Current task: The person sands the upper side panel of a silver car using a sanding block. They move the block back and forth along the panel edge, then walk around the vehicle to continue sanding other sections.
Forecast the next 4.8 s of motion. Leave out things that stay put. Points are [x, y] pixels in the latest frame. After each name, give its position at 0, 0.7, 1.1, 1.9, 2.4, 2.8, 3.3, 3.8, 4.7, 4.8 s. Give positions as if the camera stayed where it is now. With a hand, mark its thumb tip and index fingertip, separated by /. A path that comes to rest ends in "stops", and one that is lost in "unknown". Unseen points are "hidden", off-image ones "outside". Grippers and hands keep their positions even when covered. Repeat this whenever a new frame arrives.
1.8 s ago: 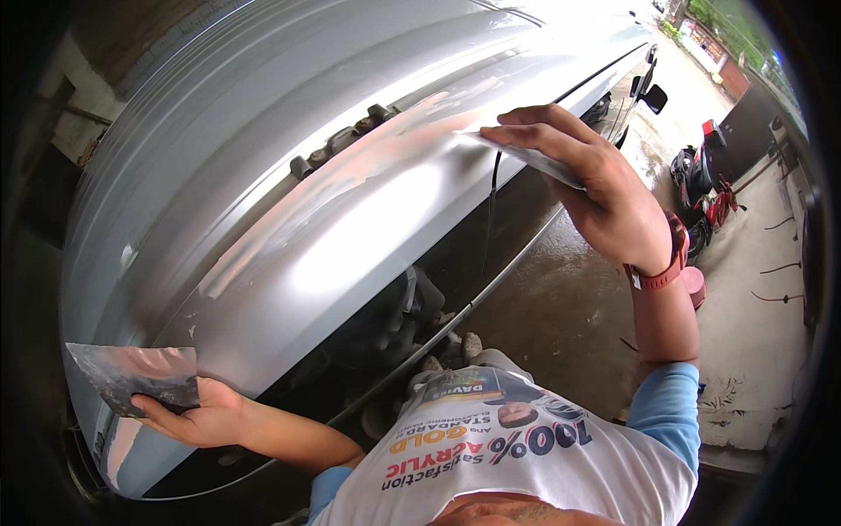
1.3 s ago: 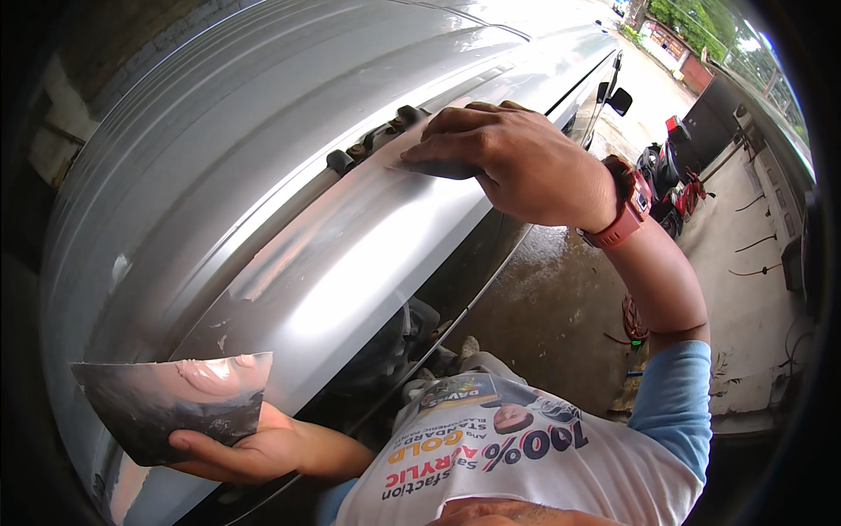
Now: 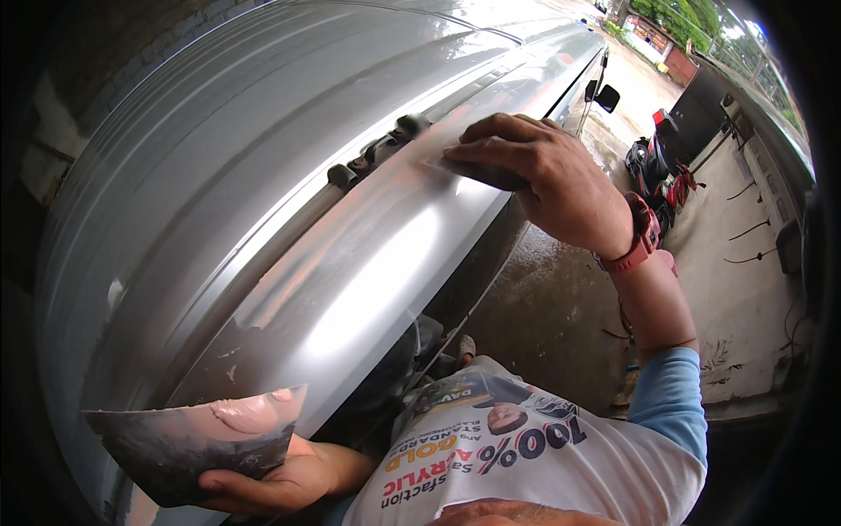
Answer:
large metal putty plate with pink filler: [200, 442] [195, 435] [193, 433] [199, 432] [196, 429] [195, 422] [192, 422] [188, 418] [156, 433] [157, 435]
small metal putty spreader: [482, 172] [490, 157] [511, 150] [515, 159] [510, 156] [535, 131] [542, 125] [551, 136] [543, 139] [543, 139]
left hand: [192, 470]/[157, 439] [201, 466]/[164, 446] [191, 465]/[152, 431] [193, 471]/[141, 438] [193, 470]/[139, 442] [192, 465]/[138, 438] [192, 462]/[133, 432] [191, 466]/[134, 437] [215, 461]/[146, 461] [211, 458]/[145, 459]
right hand: [517, 172]/[455, 155] [528, 156]/[477, 137] [539, 155]/[488, 132] [533, 173]/[497, 146] [528, 168]/[495, 147] [550, 139]/[523, 116] [557, 133]/[525, 110] [559, 150]/[537, 124] [546, 152]/[525, 126] [548, 165]/[529, 135]

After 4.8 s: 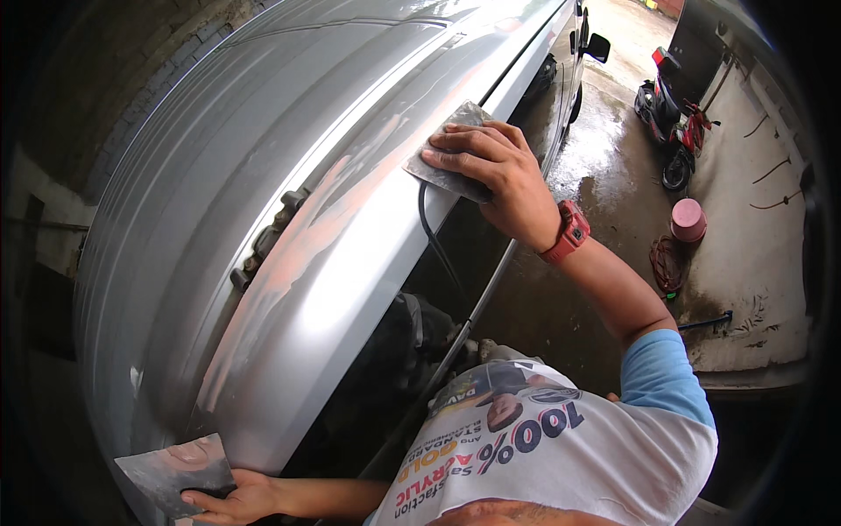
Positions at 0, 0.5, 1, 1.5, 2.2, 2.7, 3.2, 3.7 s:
small metal putty spreader: [455, 153] [454, 158] [444, 154] [463, 110] [459, 111] [482, 84] [490, 80] [485, 105]
left hand: [213, 487]/[175, 491] [199, 481]/[173, 488] [204, 478]/[174, 488] [200, 478]/[171, 488] [185, 501]/[162, 496] [195, 476]/[170, 488] [175, 486]/[159, 490] [178, 492]/[165, 501]
right hand: [473, 178]/[429, 157] [467, 186]/[423, 162] [461, 180]/[419, 160] [486, 135]/[435, 111] [476, 128]/[437, 114] [494, 98]/[460, 82] [515, 89]/[478, 72] [493, 123]/[460, 109]

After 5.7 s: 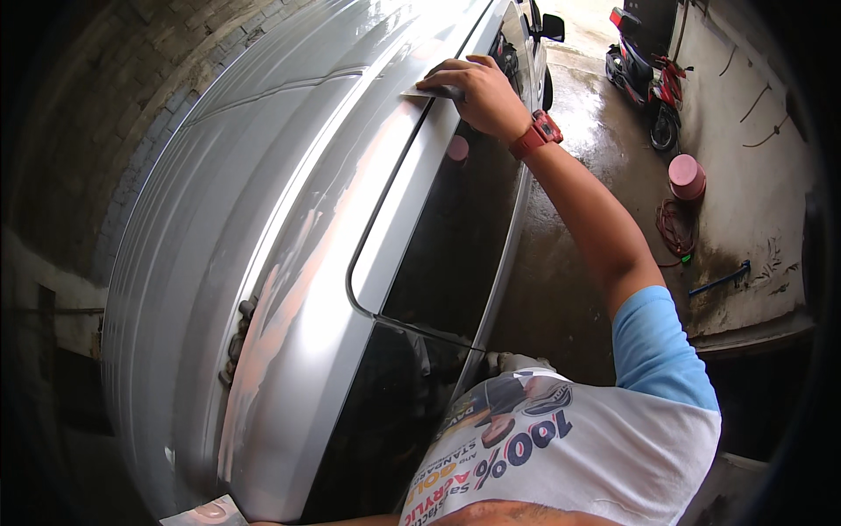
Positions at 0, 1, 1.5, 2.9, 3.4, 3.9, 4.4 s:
large metal putty plate with pink filler: [208, 514] outside [339, 372] outside stops
small metal putty spreader: [436, 91] [493, 109] [392, 310] [210, 454] [244, 468] [234, 464] [228, 436]
left hand: outside outside [329, 393]/[313, 368] outside stops
right hand: [463, 96]/[424, 87] [500, 127]/[468, 97] [416, 329]/[371, 337] [227, 445]/[189, 452] [252, 458]/[233, 461] [243, 461]/[224, 458] [242, 433]/[222, 436]

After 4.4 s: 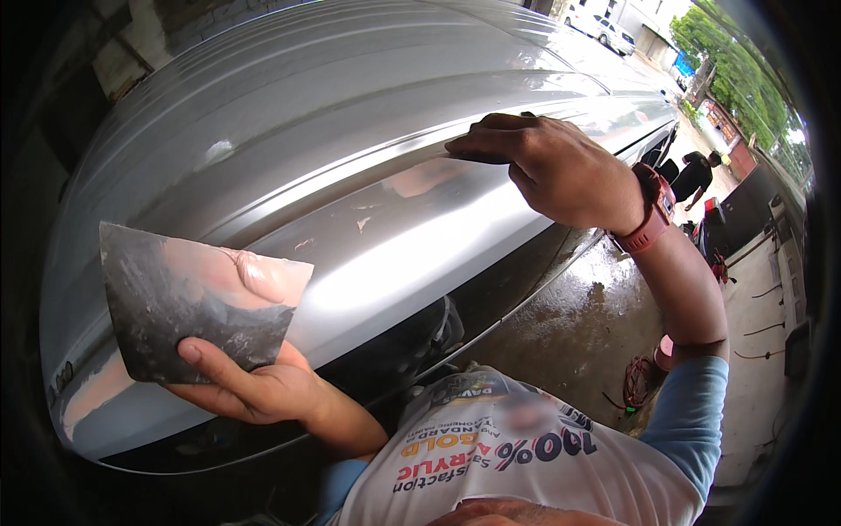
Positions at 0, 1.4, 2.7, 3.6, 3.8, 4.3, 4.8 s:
small metal putty spreader: [477, 155] [499, 151] [511, 148] [501, 150] [536, 151] [530, 141] [561, 128]
right hand: [515, 162]/[462, 150] [533, 155]/[486, 142] [550, 149]/[509, 133] [539, 164]/[518, 155] [566, 156]/[533, 138] [562, 158]/[531, 135] [579, 137]/[555, 120]

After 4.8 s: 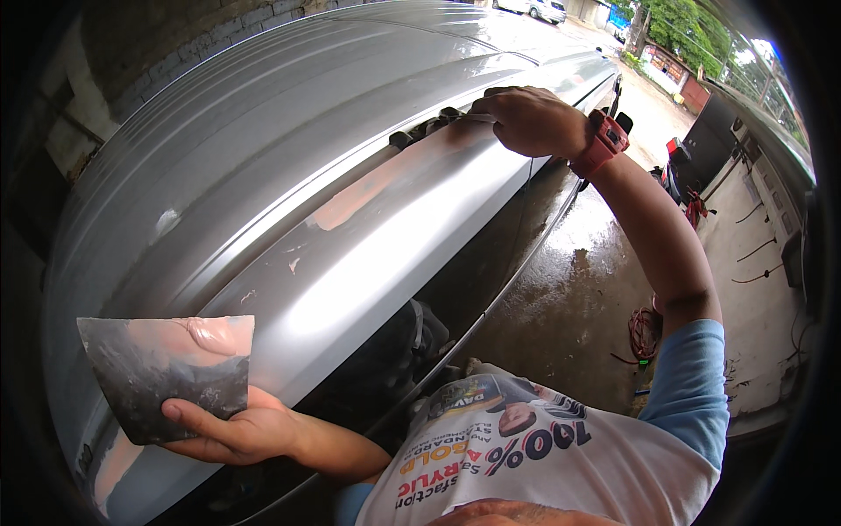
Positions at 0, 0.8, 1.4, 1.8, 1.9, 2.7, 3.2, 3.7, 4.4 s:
large metal putty plate with pink filler: [168, 375] [167, 375] [165, 374] [193, 362] [292, 300] [333, 355] [338, 423] [339, 437] [466, 355]
small metal putty spreader: [481, 116] [504, 123] [475, 169] [578, 142] [559, 231] [513, 86] [479, 103] [423, 132] [512, 283]
left hand: [158, 405]/[132, 390] [157, 403]/[131, 390] [156, 401]/[129, 393] [183, 388]/[155, 363] [260, 341]/[223, 305] [316, 388]/[277, 355] [335, 457]/[295, 439] [337, 469]/[302, 454] [448, 367]/[414, 331]
right hand: [501, 119]/[474, 109] [534, 130]/[500, 105] [515, 160]/[481, 144] [585, 178]/[564, 122] [557, 253]/[537, 206] [514, 90]/[497, 84] [475, 110]/[458, 111] [429, 132]/[407, 135] [520, 271]/[501, 249]

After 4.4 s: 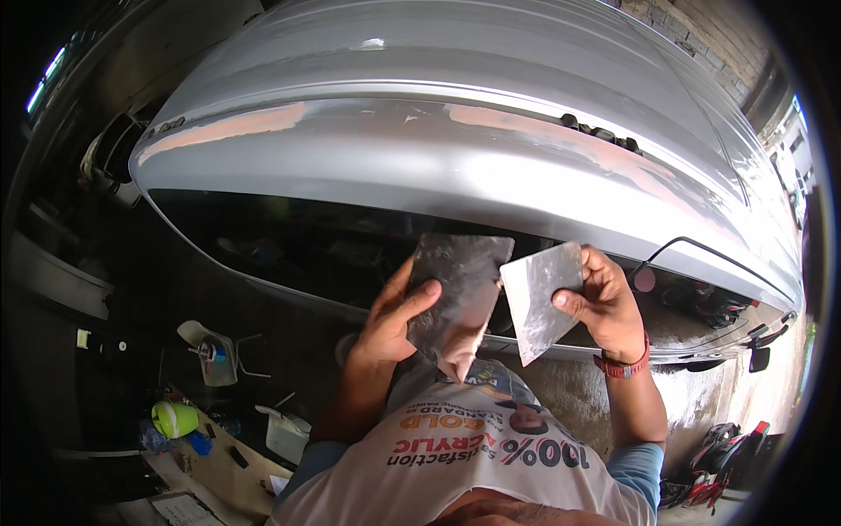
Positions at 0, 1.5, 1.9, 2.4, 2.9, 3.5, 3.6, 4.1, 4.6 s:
large metal putty plate with pink filler: [455, 299] [176, 296] [230, 305] [269, 382] [265, 382] [265, 373] [265, 372] [234, 310] [194, 201]
small metal putty spreader: [543, 299] [220, 241] [213, 85] [193, 113] [205, 110] [270, 99] [281, 99] [324, 78] [262, 90]
left hand: [434, 287]/[448, 244] [170, 320]/[161, 308] [214, 322]/[212, 313] [257, 394]/[256, 392] [253, 396]/[253, 392] [250, 386]/[253, 383] [251, 386]/[253, 382] [217, 330]/[213, 319] [172, 221]/[169, 208]
right hand: [557, 297]/[563, 267] [266, 269]/[215, 299] [235, 75]/[192, 109] [200, 98]/[184, 126] [220, 94]/[197, 126] [294, 81]/[250, 116] [303, 82]/[258, 116] [356, 68]/[288, 101] [302, 115]/[245, 143]

